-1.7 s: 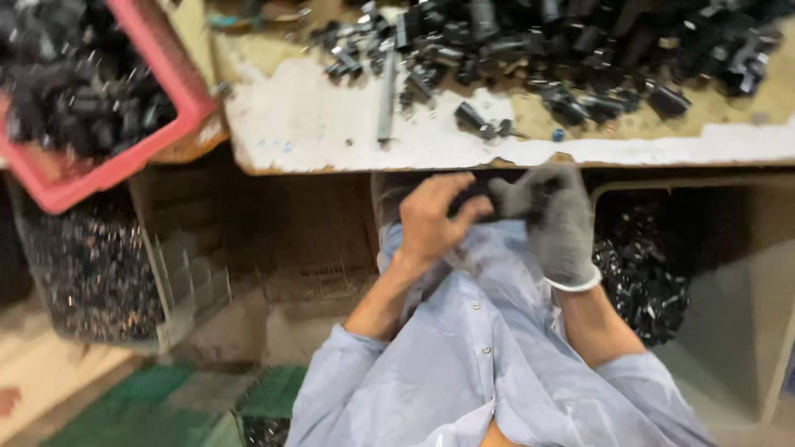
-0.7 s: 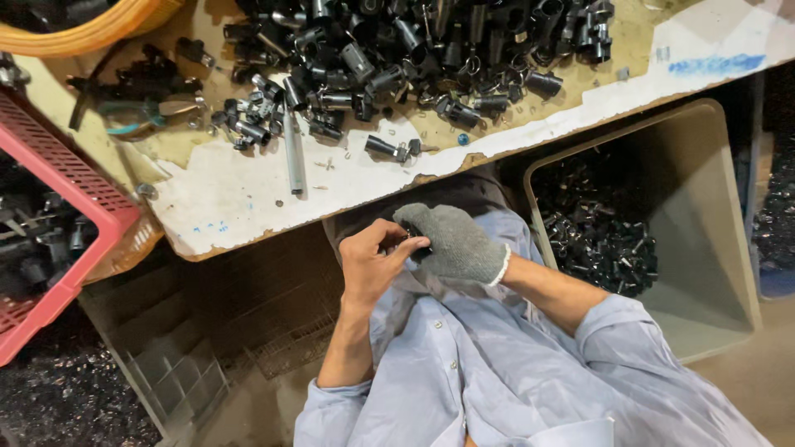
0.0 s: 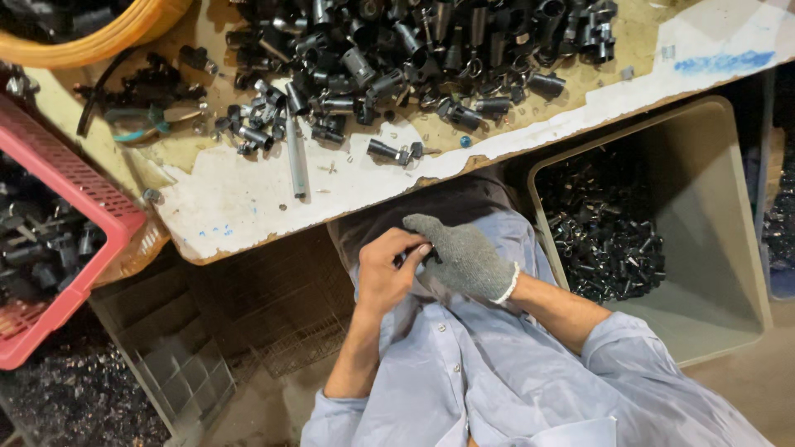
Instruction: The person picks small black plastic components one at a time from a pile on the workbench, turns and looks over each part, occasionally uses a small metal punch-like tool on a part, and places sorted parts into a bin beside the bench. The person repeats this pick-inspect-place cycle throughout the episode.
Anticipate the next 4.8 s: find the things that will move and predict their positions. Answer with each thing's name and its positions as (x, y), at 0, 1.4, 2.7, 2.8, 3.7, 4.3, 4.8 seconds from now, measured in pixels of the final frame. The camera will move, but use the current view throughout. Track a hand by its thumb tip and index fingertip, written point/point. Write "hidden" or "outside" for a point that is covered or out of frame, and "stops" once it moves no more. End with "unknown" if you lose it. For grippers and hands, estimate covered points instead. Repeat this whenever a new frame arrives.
black cylindrical lock housing: (429, 255) (501, 140) (418, 226) (247, 244) hidden hidden hidden
black cylindrical lock housing: (493, 107) (493, 107) (493, 107) (493, 107) (499, 129) (474, 124) (442, 109)
left hand: (428, 247)/(426, 240) (425, 235)/(422, 229) (373, 244)/(371, 232) (244, 246)/(250, 237) (407, 223)/(408, 218) (418, 222)/(414, 218) (371, 170)/(369, 167)
right hand: (425, 262)/(413, 215) (475, 166)/(480, 146) (419, 248)/(417, 199) (426, 236)/(421, 195) (491, 143)/(504, 119) (453, 136)/(464, 116) (438, 118)/(444, 92)

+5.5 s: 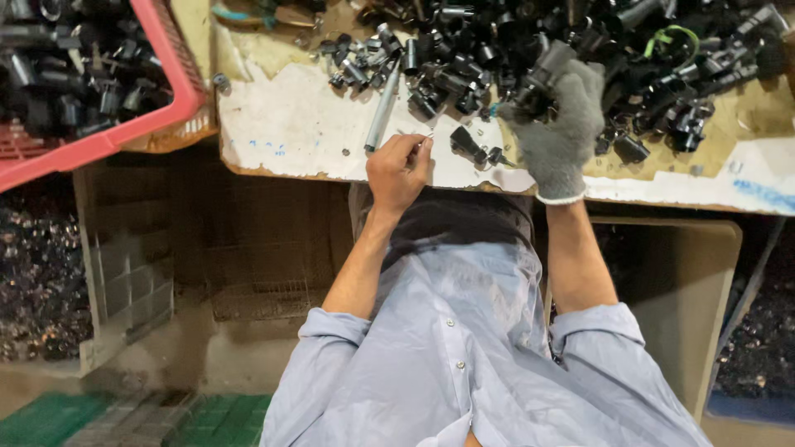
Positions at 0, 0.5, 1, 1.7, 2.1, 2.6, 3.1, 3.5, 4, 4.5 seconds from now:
black cylindrical lock housing: (544, 75) (555, 82) (526, 178) (494, 222) (376, 168) hidden hidden hidden hidden hidden
black cylindrical lock housing: hidden hidden hidden hidden hidden hidden (517, 137) (495, 210) (503, 226) (483, 238)
left hand: (429, 142)/(425, 141) (429, 141)/(425, 140) (428, 144)/(425, 143) (465, 231)/(464, 221) (374, 185)/(370, 181) (422, 196)/(431, 200) (444, 205)/(443, 194) (477, 214)/(480, 188) (475, 238)/(469, 208) (473, 254)/(478, 232)
right hand: (498, 99)/(534, 87) (521, 76)/(533, 73) (490, 158)/(508, 166) (457, 205)/(469, 210) (460, 209)/(485, 184) (488, 75)/(530, 46) (484, 144)/(516, 120) (460, 215)/(490, 182) (463, 236)/(484, 205) (460, 258)/(451, 234)

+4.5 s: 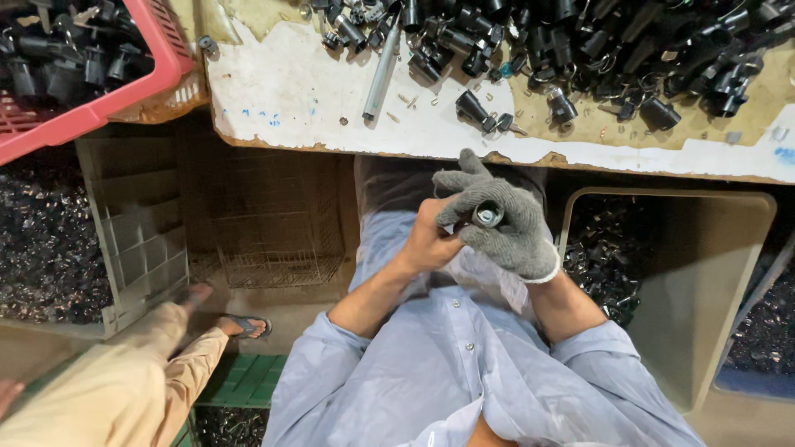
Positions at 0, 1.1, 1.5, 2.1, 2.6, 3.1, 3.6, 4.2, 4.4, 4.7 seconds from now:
silver metal punch tool: (381, 73) (385, 67) (406, 142) (501, 132) (514, 121) (516, 116) (521, 119) (512, 123) (508, 125) (422, 88)
black cylindrical lock housing: (488, 214) (522, 109) (520, 106) (522, 109) (525, 112) (525, 109) (531, 113) (523, 112) (520, 111) (590, 117)
left hand: (478, 228)/(485, 206) (392, 96)/(369, 75) (407, 151)/(400, 123) (496, 163)/(495, 133) (511, 151)/(509, 131) (498, 156)/(498, 128) (511, 152)/(512, 131) (528, 134)/(529, 121) (501, 153)/(506, 120) (424, 108)/(422, 78)
right hand: (460, 237)/(453, 210) (502, 108)/(516, 90) (497, 90)/(511, 89) (501, 91)/(515, 96) (502, 127)/(492, 124) (483, 128)/(481, 109) (500, 129)/(493, 119) (475, 116)/(470, 107) (497, 103)/(499, 92) (566, 86)/(579, 77)

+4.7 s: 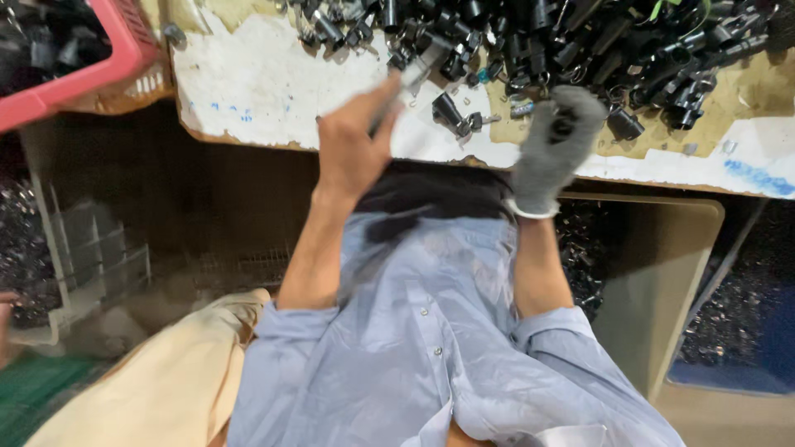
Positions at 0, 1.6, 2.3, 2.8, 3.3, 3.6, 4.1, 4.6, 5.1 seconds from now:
silver metal punch tool: (400, 89) (373, 75) (369, 73) (375, 70) (373, 71) (376, 69) (378, 67) (363, 67) (363, 72)
black cylindrical lock housing: hidden hidden (481, 51) (499, 162) (495, 180) (444, 174) hidden hidden hidden
left hand: (402, 109)/(400, 79) (385, 76)/(373, 52) (381, 80)/(368, 58) (375, 82)/(365, 58) (375, 83)/(366, 58) (383, 81)/(372, 56) (385, 88)/(373, 57) (375, 77)/(359, 51) (369, 82)/(357, 56)
right hand: (540, 94)/(552, 86) outside (453, 57)/(476, 29) (461, 133)/(489, 137) (470, 148)/(493, 161) (421, 176)/(436, 157) (309, 77)/(298, 8) (464, 38)/outside (472, 132)/(488, 137)

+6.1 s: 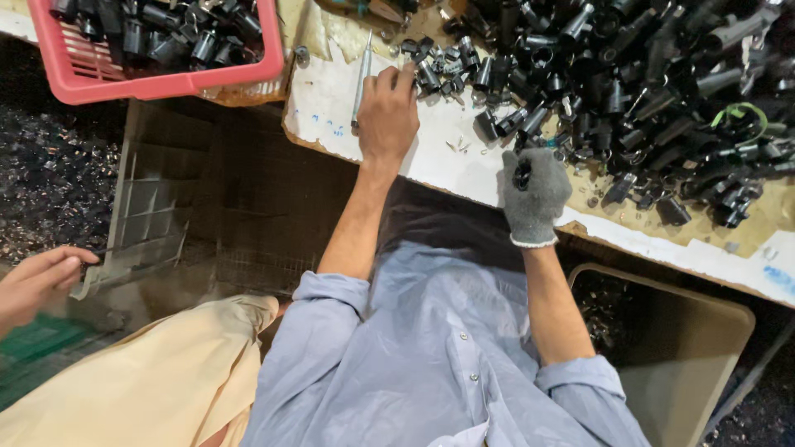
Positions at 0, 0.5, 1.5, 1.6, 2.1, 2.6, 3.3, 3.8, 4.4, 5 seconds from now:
black cylindrical lock housing: (523, 174) (530, 188) (470, 233) (469, 233) (480, 235) (489, 243) (505, 186) (515, 187) (543, 204) (513, 178)
small metal lock core: hidden (429, 146) hidden hidden hidden (478, 238) (479, 195) (479, 168) (476, 176) (354, 66)
left hand: (416, 90)/(412, 60) (431, 156)/(426, 142) (478, 227)/(483, 217) (474, 228)/(479, 219) (476, 226)/(483, 217) (481, 240)/(485, 231) (433, 195)/(442, 191) (457, 198)/(461, 195) (485, 185)/(486, 168) (366, 63)/(357, 29)
right hand: (506, 158)/(522, 161) (514, 168)/(531, 170) (465, 239)/(481, 195) (460, 241)/(478, 195) (471, 243)/(488, 199) (481, 249)/(499, 202) (503, 188)/(513, 155) (510, 197)/(524, 168) (516, 186)/(534, 185) (494, 162)/(508, 171)

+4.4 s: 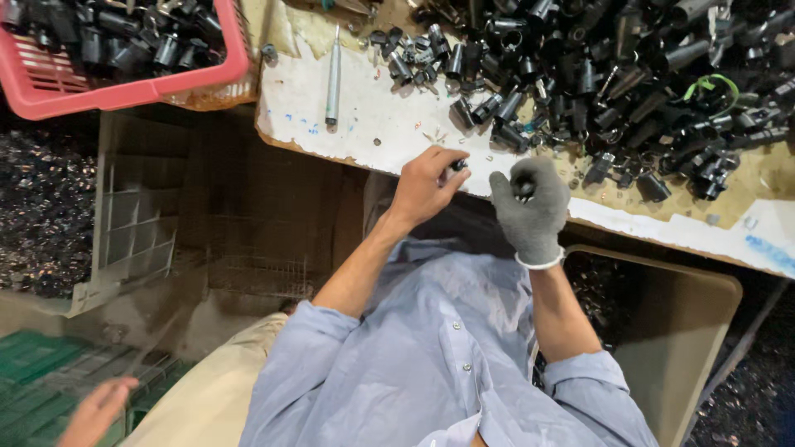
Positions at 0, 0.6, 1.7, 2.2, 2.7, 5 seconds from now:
black cylindrical lock housing: (524, 189) (494, 165) (494, 163) (478, 133) hidden hidden
small metal lock core: (457, 165) (325, 61) (409, 108) hidden hidden hidden
left hand: (467, 174)/(466, 157) (336, 57)/(324, 23) (414, 109)/(412, 89) (461, 145)/(464, 108) (490, 150)/(498, 126) (487, 154)/(488, 146)
right hand: (497, 173)/(514, 171) (474, 150)/(489, 158) (474, 153)/(490, 147) (478, 137)/(489, 110) (539, 147)/(573, 112) outside

